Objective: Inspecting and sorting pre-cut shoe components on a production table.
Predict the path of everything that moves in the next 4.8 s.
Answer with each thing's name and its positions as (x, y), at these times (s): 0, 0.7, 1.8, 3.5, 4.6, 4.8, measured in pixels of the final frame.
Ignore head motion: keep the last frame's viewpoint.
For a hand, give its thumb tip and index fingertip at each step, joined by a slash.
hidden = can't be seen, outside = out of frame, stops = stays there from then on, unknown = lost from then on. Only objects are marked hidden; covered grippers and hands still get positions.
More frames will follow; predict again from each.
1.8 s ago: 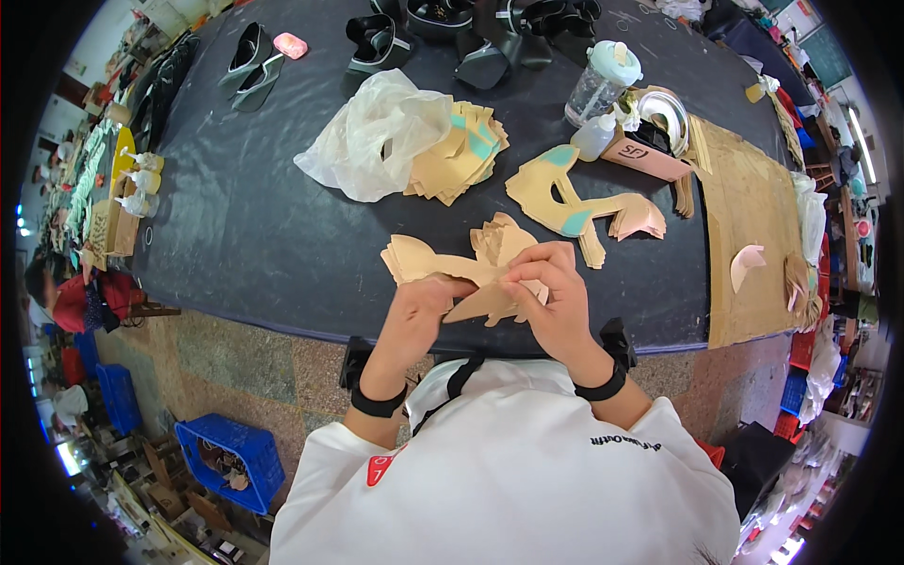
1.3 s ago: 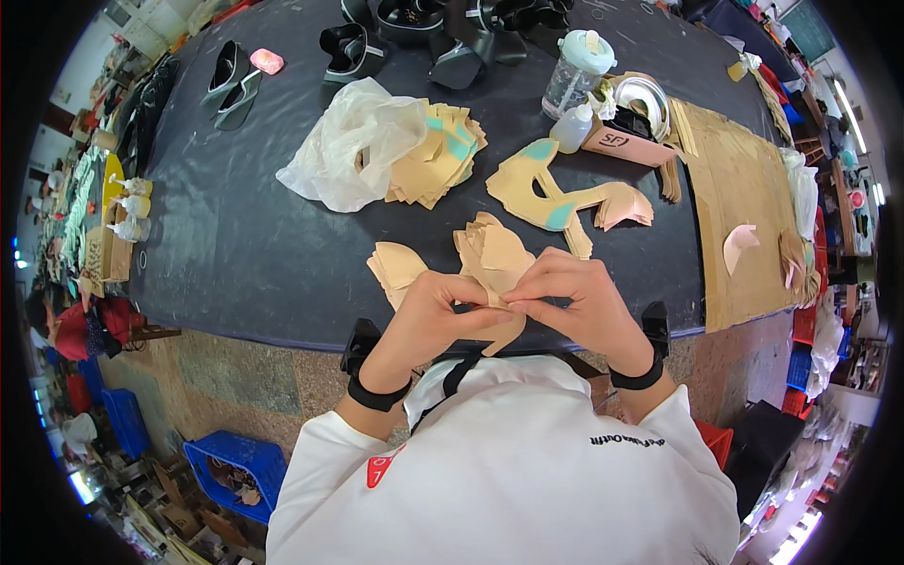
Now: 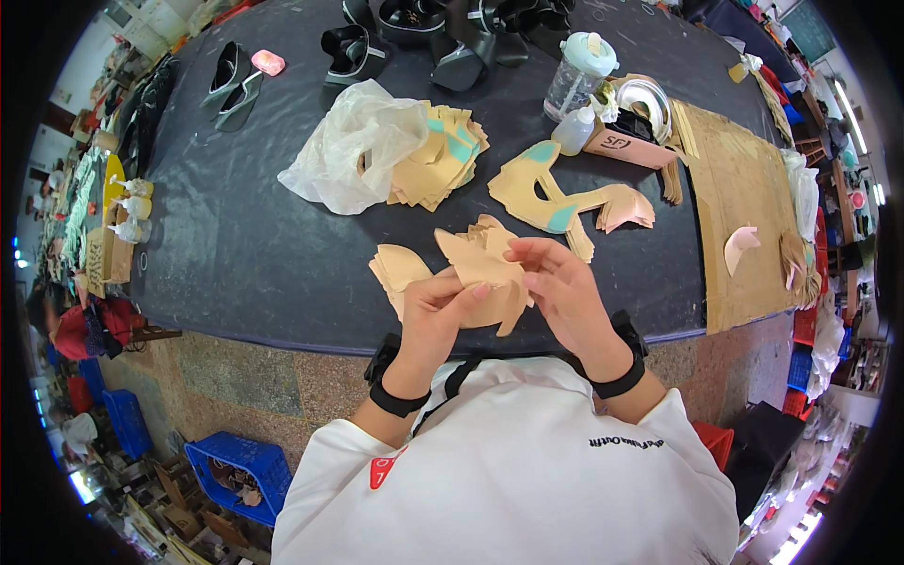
beige pre-cut shoe piece: (490, 280) (513, 304) (443, 297) (489, 294) stops
left hand: (489, 288)/(497, 276) (500, 332)/(506, 335) (440, 308)/(432, 270) (491, 318)/(490, 317) stops
right hand: (523, 273)/(515, 247) (536, 326)/(509, 312) (473, 314)/(464, 302) (506, 312)/(499, 300) stops

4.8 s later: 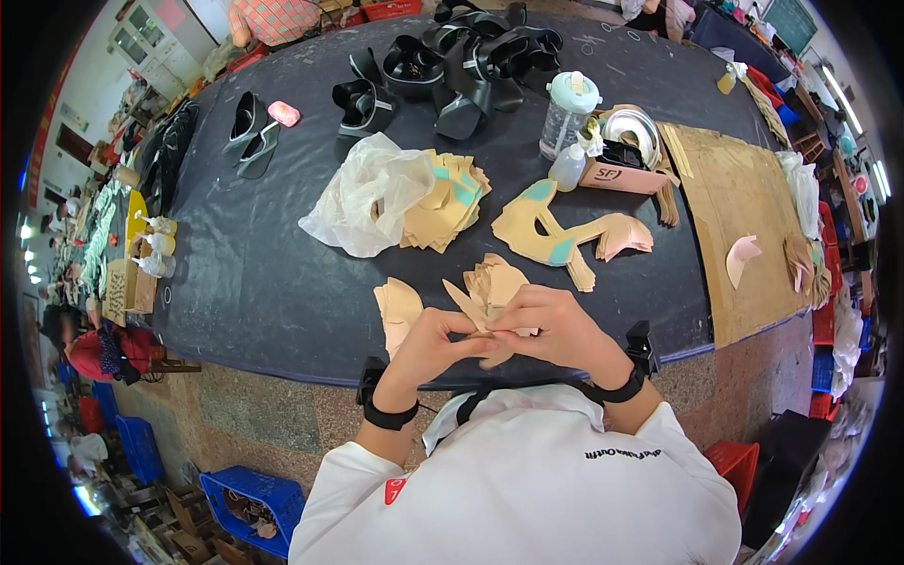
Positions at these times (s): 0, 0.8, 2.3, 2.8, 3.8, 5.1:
beige pre-cut shoe piece: (487, 323) (489, 324) (491, 323) (489, 321) (511, 311) (509, 299)
left hand: (490, 345)/(493, 338) (493, 347)/(496, 342) (493, 338)/(493, 341) (480, 315)/(494, 318) (502, 333)/(510, 324) (498, 308)/(493, 308)
right hand: (503, 335)/(497, 326) (506, 339)/(499, 330) (504, 336)/(498, 326) (502, 321)/(492, 309) (526, 316)/(506, 317) (569, 275)/(556, 264)

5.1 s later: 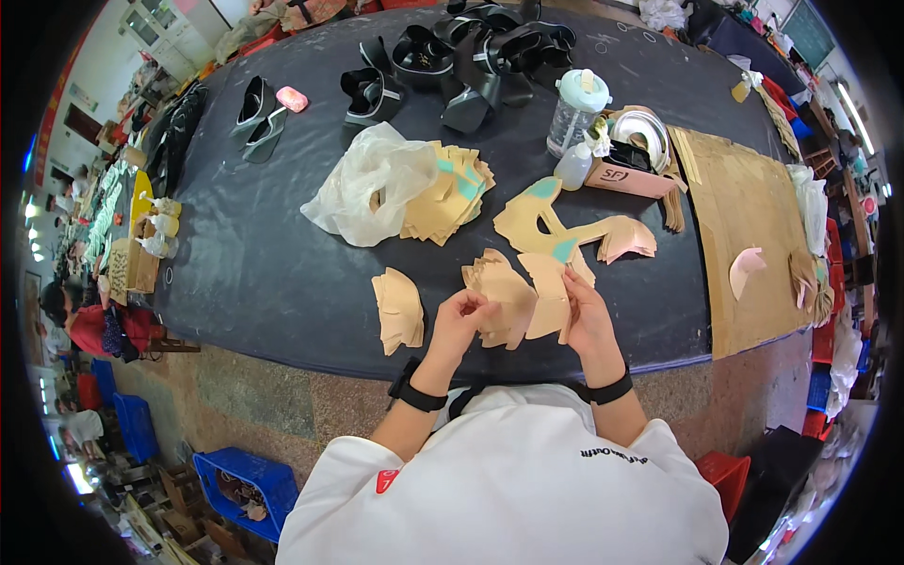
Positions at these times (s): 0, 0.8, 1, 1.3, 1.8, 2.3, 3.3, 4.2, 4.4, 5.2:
beige pre-cut shoe piece: (506, 297) (501, 273) stops
beige pre-cut shoe piece: (548, 294) (480, 299) (484, 297) (499, 306) (506, 306) (516, 315) (515, 340) (508, 323) (515, 315) (519, 309)
left hand: (495, 304)/(490, 305) (453, 305)/(433, 290) (470, 310)/(446, 289) (494, 321)/(471, 299) (498, 328)/(478, 306) (503, 341)/(484, 323) (511, 348)/(522, 342) (508, 345)/(516, 330) (509, 342)/(509, 332) (507, 331)/(507, 326)
right hand: (568, 276)/(556, 264) (533, 276)/(527, 270) (544, 277)/(554, 265) (520, 303)/(503, 297) (525, 320)/(513, 309) (521, 342)/(509, 327) (531, 342)/(512, 332) (535, 324)/(512, 312) (520, 333)/(509, 307) (515, 323)/(519, 304)

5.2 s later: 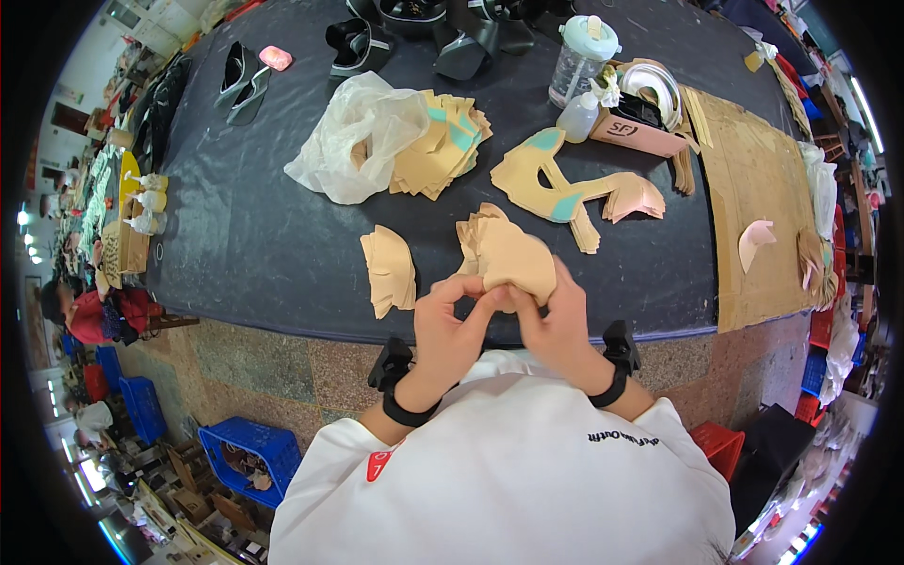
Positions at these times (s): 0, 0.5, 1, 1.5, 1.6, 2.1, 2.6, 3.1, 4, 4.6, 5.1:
beige pre-cut shoe piece: (517, 271) (499, 287) (510, 288) (512, 307) (506, 305) (508, 285) (462, 320) (469, 279) (439, 269) (422, 264) (512, 258)
left hand: (503, 295)/(504, 290) (484, 306)/(492, 301) (493, 303)/(501, 296) (487, 315)/(495, 314) (473, 308)/(487, 307) (492, 311)/(487, 305) (446, 338)/(459, 321) (448, 289)/(460, 269) (427, 273)/(434, 233) (402, 272)/(402, 231) (500, 281)/(502, 243)
right hand: (513, 287)/(518, 266) (512, 299)/(491, 287) (507, 302)/(502, 285) (535, 286)/(503, 277) (534, 283)/(505, 275) (505, 316)/(500, 295) (508, 314)/(515, 325) (527, 243)/(528, 249) (529, 245)/(531, 247) (528, 262)/(530, 259) (625, 254)/(616, 225)

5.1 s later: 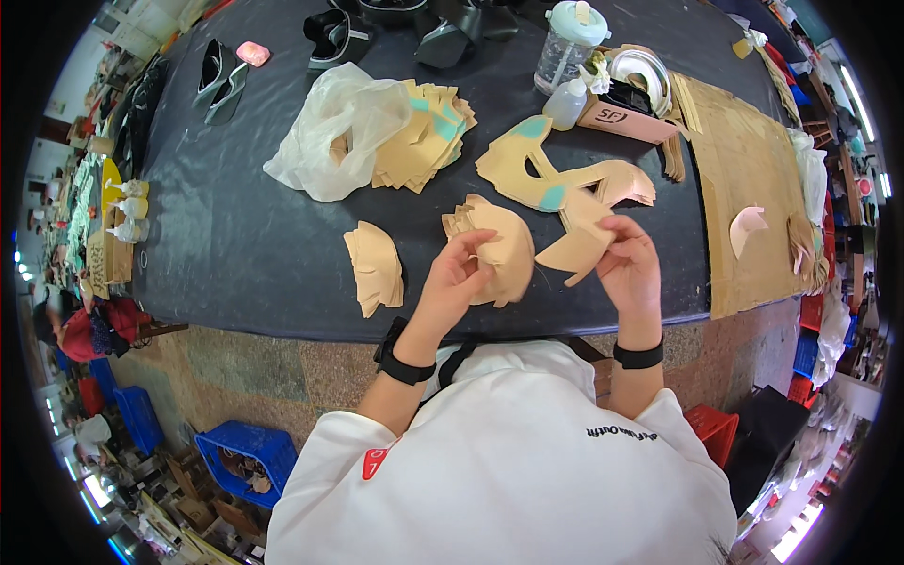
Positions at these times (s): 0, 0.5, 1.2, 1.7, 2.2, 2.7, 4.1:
beige pre-cut shoe piece: (578, 237) (541, 240) (543, 276) (533, 274) (546, 240) (521, 257) (397, 273)
left hand: (490, 276)/(491, 236) (540, 287)/(530, 271) (533, 294)/(530, 288) (519, 272)/(518, 290) (508, 270)/(504, 263) (518, 282)/(511, 280) (414, 294)/(393, 273)
right hand: (619, 245)/(609, 217) (561, 266)/(564, 250) (558, 285)/(579, 255) (554, 270)/(575, 245) (533, 277)/(563, 273) (521, 289)/(554, 269) (420, 304)/(408, 287)

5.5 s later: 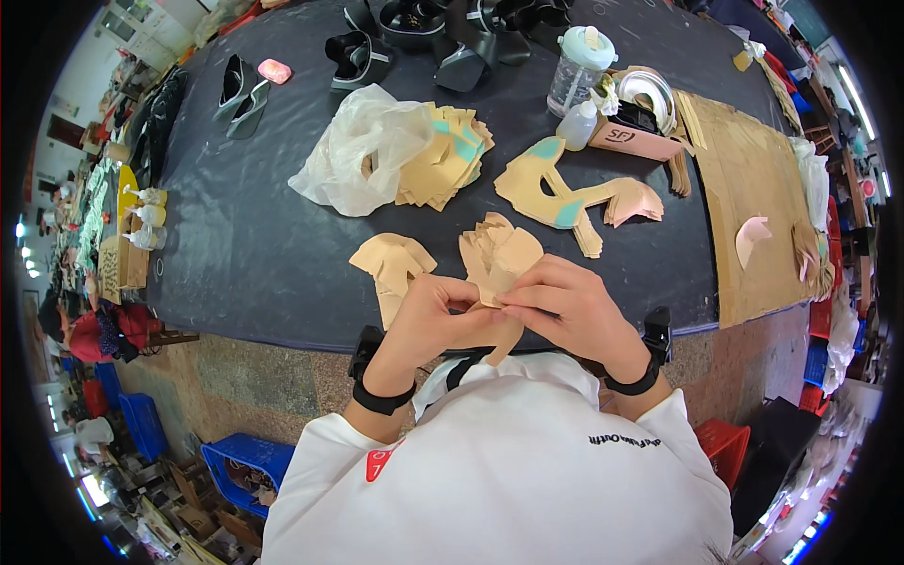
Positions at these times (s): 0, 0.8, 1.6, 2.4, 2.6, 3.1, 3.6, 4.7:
beige pre-cut shoe piece: (503, 290) (500, 279) (505, 283) (519, 283) (528, 274) (521, 285) (530, 310) (447, 265)
left hand: (498, 313)/(492, 317) (513, 315)/(505, 319) (502, 292)/(509, 287) (514, 300)/(528, 288) (511, 287)/(518, 277) (515, 299)/(531, 291) (517, 329)/(533, 320) (431, 277)/(413, 258)
right hand: (518, 314)/(508, 299) (525, 305)/(524, 294) (530, 290)/(528, 272) (545, 292)/(530, 288) (538, 283)/(526, 273) (538, 300)/(528, 280) (555, 329)/(530, 312) (497, 288)/(489, 271)

